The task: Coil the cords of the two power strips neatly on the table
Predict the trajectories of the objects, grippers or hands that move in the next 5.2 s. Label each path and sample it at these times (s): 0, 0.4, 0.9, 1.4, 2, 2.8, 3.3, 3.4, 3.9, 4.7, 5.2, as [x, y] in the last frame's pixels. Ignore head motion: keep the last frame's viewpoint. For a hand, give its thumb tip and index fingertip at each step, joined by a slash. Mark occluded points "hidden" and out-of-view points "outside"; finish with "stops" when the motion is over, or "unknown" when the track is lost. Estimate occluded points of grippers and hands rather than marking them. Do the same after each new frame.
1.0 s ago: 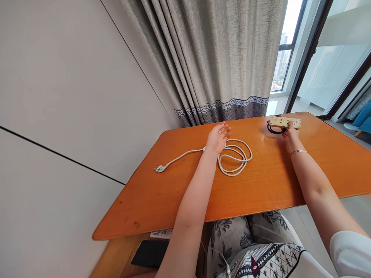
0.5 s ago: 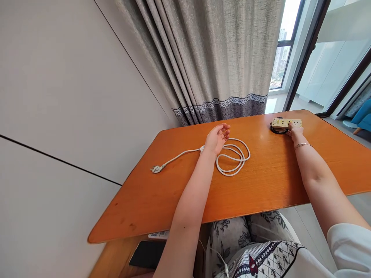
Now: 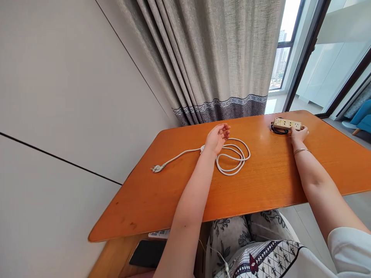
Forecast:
white power strip with white cord: [216, 149] [216, 149] [216, 144] [216, 147] [214, 147] [214, 139] [218, 146] [220, 150] [229, 167] [231, 166] [230, 161]
left hand: [223, 126]/[225, 125] [212, 124]/[214, 123] [219, 141]/[218, 139] [224, 144]/[223, 141] [224, 132]/[221, 121] [183, 108]/[194, 112] [217, 119]/[219, 119] [223, 121]/[225, 123] [237, 136]/[234, 148] [180, 110]/[196, 131] [180, 110]/[201, 129]

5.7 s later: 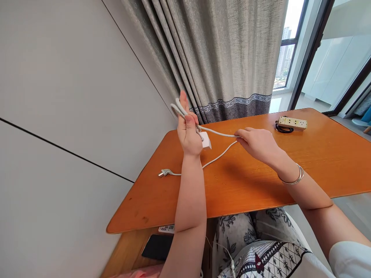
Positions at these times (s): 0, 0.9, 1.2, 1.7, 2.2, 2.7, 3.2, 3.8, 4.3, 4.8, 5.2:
white power strip with white cord: [205, 141] [241, 172] [235, 169] [238, 168] [238, 161] [239, 163] [240, 161] [232, 155] [215, 153] [232, 169] [235, 172]
right hand: [238, 138]/[237, 138] [247, 114]/[234, 121] [246, 114]/[234, 119] [245, 112]/[245, 122] [245, 111]/[226, 122] [241, 114]/[241, 129] [228, 130]/[227, 136] [223, 144]/[223, 134] [233, 151]/[235, 155] [231, 147]/[234, 125] [243, 135]/[240, 132]

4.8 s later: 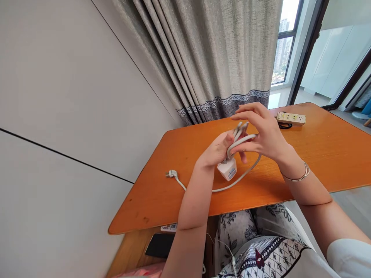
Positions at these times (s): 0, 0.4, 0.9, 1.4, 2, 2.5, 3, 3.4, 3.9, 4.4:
white power strip with white cord: [227, 168] [231, 172] [234, 172] [233, 167] [223, 153] [204, 136] [216, 170] [220, 172] [229, 166] [214, 149]
left hand: [233, 132]/[242, 145] [235, 134]/[234, 145] [228, 116]/[227, 138] [195, 111]/[212, 131] [184, 118]/[212, 116] [214, 121]/[210, 101] [238, 128]/[241, 136] [247, 149]/[243, 152] [180, 109]/[202, 127] [204, 120]/[200, 95]
right hand: [225, 146]/[228, 123] [238, 133]/[235, 131] [243, 121]/[231, 127] [240, 117]/[222, 124] [225, 143]/[218, 133] [225, 156]/[220, 153] [226, 149]/[238, 140] [237, 151]/[242, 134] [230, 126]/[226, 127] [236, 153]/[232, 148]

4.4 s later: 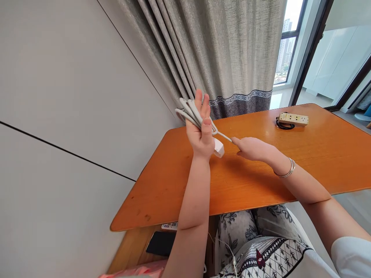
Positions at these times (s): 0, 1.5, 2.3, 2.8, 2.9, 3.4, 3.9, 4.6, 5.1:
white power strip with white cord: [217, 148] [231, 169] [230, 147] [240, 130] [240, 124] [240, 125] [247, 125] [323, 146] [315, 143]
left hand: [210, 119]/[205, 93] [228, 109]/[226, 125] [193, 102]/[201, 123] [219, 111]/[215, 124] [226, 114]/[223, 126] [233, 119]/[232, 127] [224, 116]/[227, 121] [242, 134]/[243, 133] [246, 140]/[246, 140]
right hand: [239, 153]/[234, 147] [241, 112]/[238, 120] [231, 154]/[224, 146] [242, 136]/[240, 113] [245, 126]/[243, 100] [241, 120]/[242, 118] [250, 124]/[253, 121] [328, 145]/[329, 144] [317, 142]/[320, 147]

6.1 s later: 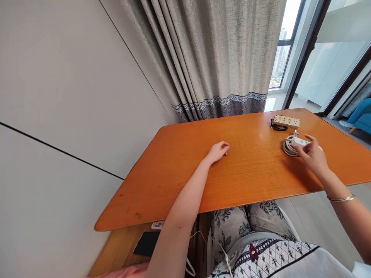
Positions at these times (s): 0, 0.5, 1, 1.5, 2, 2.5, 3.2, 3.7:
right hand: [293, 146]/[303, 137] [237, 158]/[236, 148] [238, 162]/[237, 150] unknown

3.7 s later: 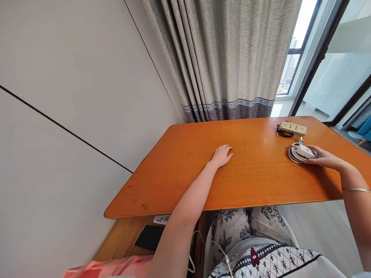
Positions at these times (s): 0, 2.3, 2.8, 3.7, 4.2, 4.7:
white power strip with white cord: [307, 152] [290, 148] [315, 144] [316, 136] stops
cream power strip with black cord: [293, 128] [293, 128] [293, 128] [281, 117] [274, 111] [236, 93]
left hand: [232, 153]/[232, 149] [183, 145]/[171, 141] [177, 139]/[175, 132] [207, 139]/[210, 137] [213, 138]/[215, 137] [235, 145]/[238, 144]
right hand: [303, 159]/[305, 149] [286, 149]/[287, 142] [321, 148]/[312, 142] unknown

